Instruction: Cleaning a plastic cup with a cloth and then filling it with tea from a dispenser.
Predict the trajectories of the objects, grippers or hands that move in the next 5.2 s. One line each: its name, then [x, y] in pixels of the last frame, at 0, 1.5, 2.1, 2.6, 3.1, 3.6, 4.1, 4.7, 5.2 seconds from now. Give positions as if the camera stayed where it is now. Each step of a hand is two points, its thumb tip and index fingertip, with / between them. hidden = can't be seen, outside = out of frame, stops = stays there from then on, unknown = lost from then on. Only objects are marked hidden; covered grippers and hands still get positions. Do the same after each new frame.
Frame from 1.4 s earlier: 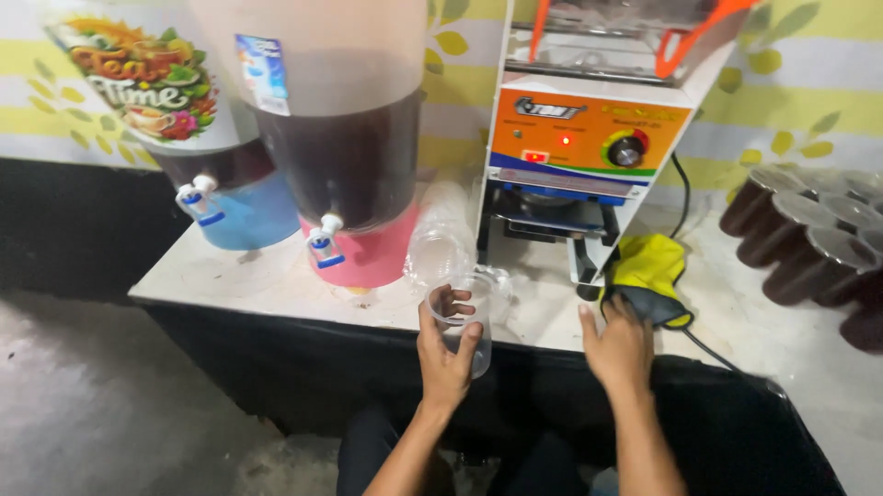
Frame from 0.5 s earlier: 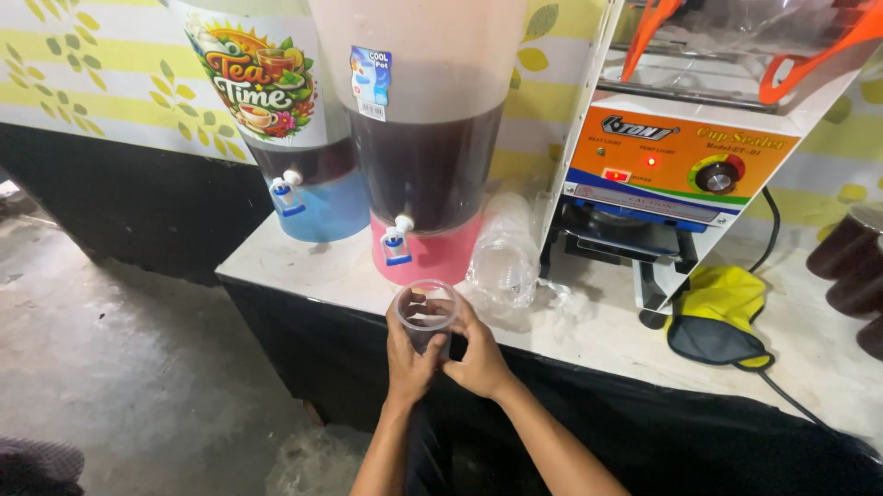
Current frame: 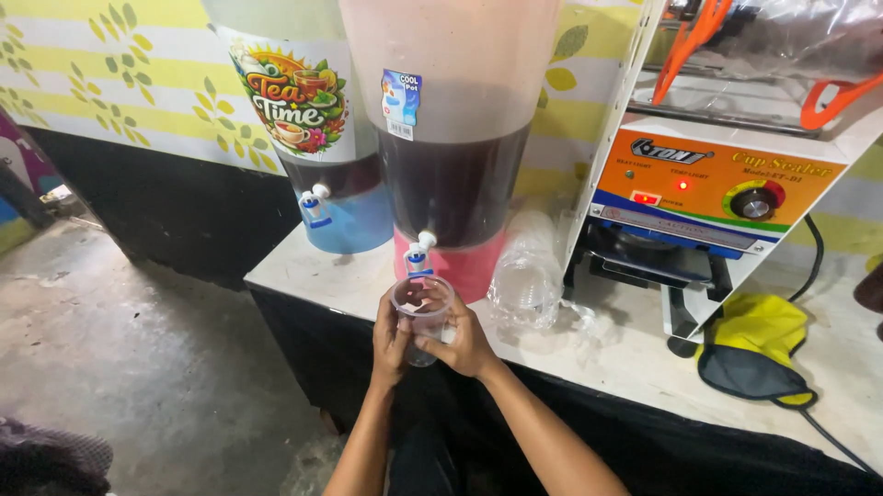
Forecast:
right hand: [413, 341]/[424, 276] [406, 320]/[413, 271] [404, 326]/[412, 273] [411, 320]/[414, 273] [416, 313]/[422, 268] [414, 315]/[419, 270] stops

